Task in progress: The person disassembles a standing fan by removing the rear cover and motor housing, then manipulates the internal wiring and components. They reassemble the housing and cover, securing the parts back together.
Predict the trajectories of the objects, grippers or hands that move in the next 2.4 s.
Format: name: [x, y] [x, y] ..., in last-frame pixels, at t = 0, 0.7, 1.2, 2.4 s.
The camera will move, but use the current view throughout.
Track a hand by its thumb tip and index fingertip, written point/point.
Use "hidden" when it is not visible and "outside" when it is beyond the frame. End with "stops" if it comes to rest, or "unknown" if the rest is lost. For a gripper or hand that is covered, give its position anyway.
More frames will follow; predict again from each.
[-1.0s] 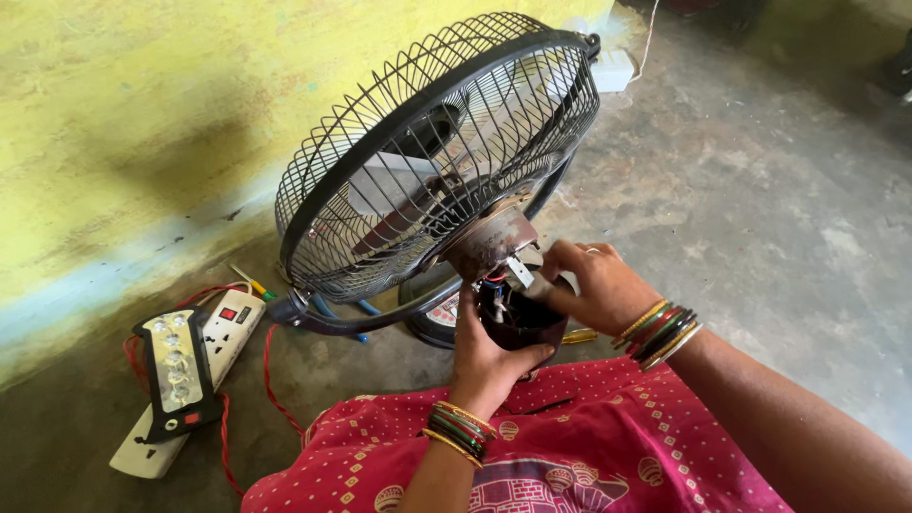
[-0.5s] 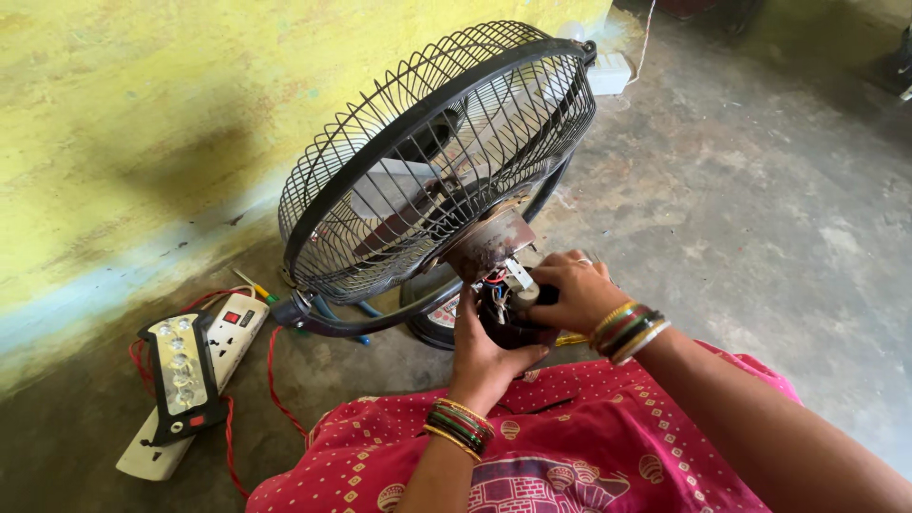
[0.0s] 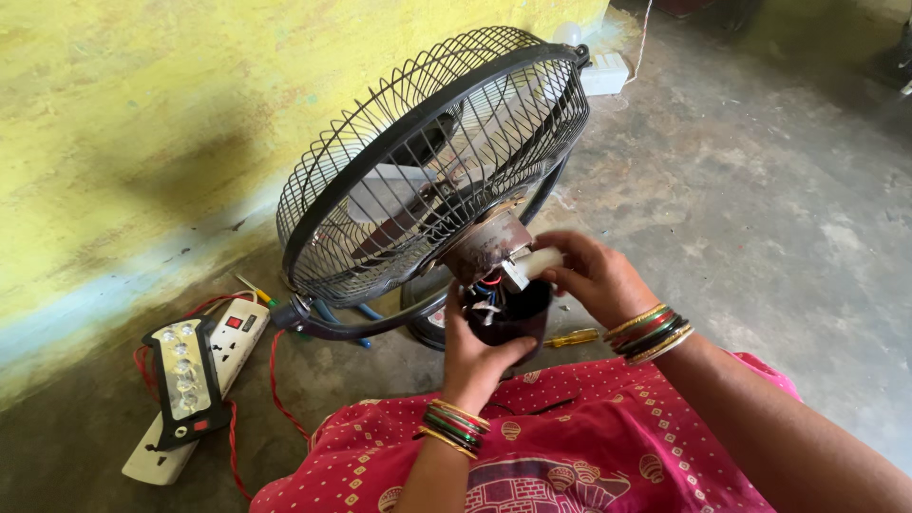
black motor cover: [509, 313] [515, 313] [519, 280] [500, 258]
white cylindrical capacitor: [539, 264] [517, 268] hidden hidden
left hand: [535, 342]/[474, 270] [534, 331]/[477, 271] [507, 282]/[489, 262] [475, 322]/[524, 257]
right hand: [550, 276]/[541, 245] [545, 261]/[538, 252] [577, 248]/[581, 211] [589, 283]/[577, 268]

